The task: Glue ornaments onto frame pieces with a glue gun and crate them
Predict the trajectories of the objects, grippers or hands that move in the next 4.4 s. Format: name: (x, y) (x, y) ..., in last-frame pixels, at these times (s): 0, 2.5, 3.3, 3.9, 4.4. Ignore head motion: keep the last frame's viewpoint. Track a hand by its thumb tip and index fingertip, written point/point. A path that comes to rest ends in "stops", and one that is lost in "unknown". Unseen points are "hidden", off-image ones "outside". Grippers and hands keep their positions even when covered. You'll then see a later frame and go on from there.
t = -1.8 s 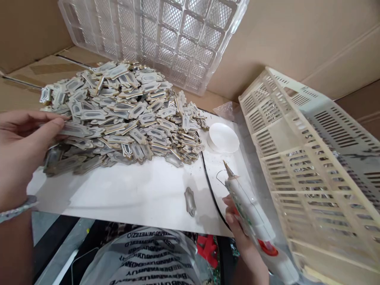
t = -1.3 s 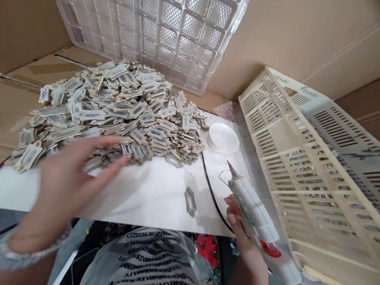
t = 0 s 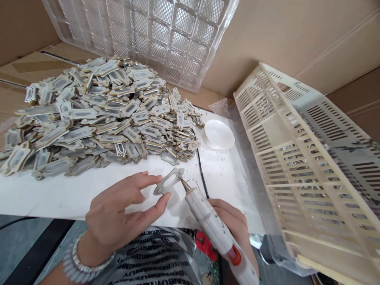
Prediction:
white hot glue gun: (217, 231) (229, 220) (204, 232) (203, 232) (205, 230)
grey oblong frame piece: (169, 181) (167, 187) (161, 182) stops
left hand: (162, 194)/(141, 208) (170, 190)/(172, 175) (166, 175)/(168, 183) (169, 175)/(170, 184) (168, 176)/(167, 187)
right hand: (205, 217)/(201, 231) (196, 227)/(190, 215) (199, 214)/(189, 216) (197, 214)/(186, 215) (194, 214)/(188, 216)

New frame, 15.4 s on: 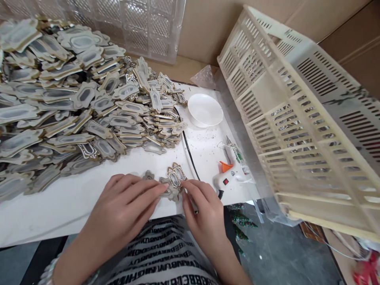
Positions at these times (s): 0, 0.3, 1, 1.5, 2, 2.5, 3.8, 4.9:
bunch of small metal ornaments: (172, 181) (172, 181) (179, 178) (175, 176) (176, 174) (172, 173) (160, 181) (163, 177)
left hand: (155, 197)/(166, 189) (150, 202)/(166, 202) (154, 196)/(172, 200) (155, 190)/(171, 199) (155, 191)/(169, 194) (149, 194)/(156, 184) (150, 203)/(147, 188) (156, 194)/(163, 186)
right hand: (187, 192)/(178, 183) (182, 186)/(177, 179) (189, 184)/(180, 188) (197, 181)/(185, 171) (196, 178)/(189, 168) (171, 196)/(162, 187) (161, 207)/(161, 186) (188, 194)/(171, 175)

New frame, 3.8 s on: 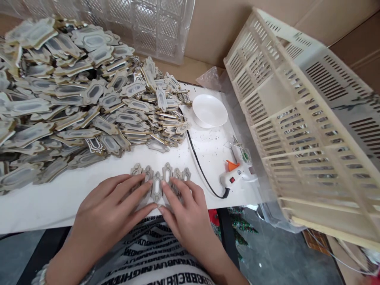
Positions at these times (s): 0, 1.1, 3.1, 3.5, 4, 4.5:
left hand: (151, 200)/(149, 184) (158, 191)/(165, 184) unknown
right hand: (162, 204)/(163, 184) (189, 193)/(173, 173) (169, 202)/(157, 189) (129, 207)/(126, 190) (126, 197)/(130, 177) (139, 191)/(138, 175)

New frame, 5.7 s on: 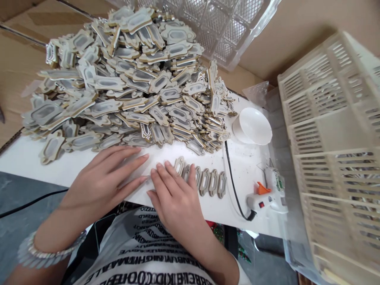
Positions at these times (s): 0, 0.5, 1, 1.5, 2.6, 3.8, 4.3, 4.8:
left hand: (140, 175)/(150, 159) (146, 173)/(155, 159) (148, 172)/(156, 164) (149, 176)/(153, 161) (148, 177)/(157, 169) (133, 177)/(149, 167) (121, 174)/(142, 164) unknown
right hand: (149, 187)/(151, 170) (151, 189)/(151, 172) (156, 193)/(150, 183) (162, 183)/(162, 171) (153, 206)/(153, 190) (150, 216)/(145, 208) (164, 204)/(157, 196) (181, 203)/(169, 201)

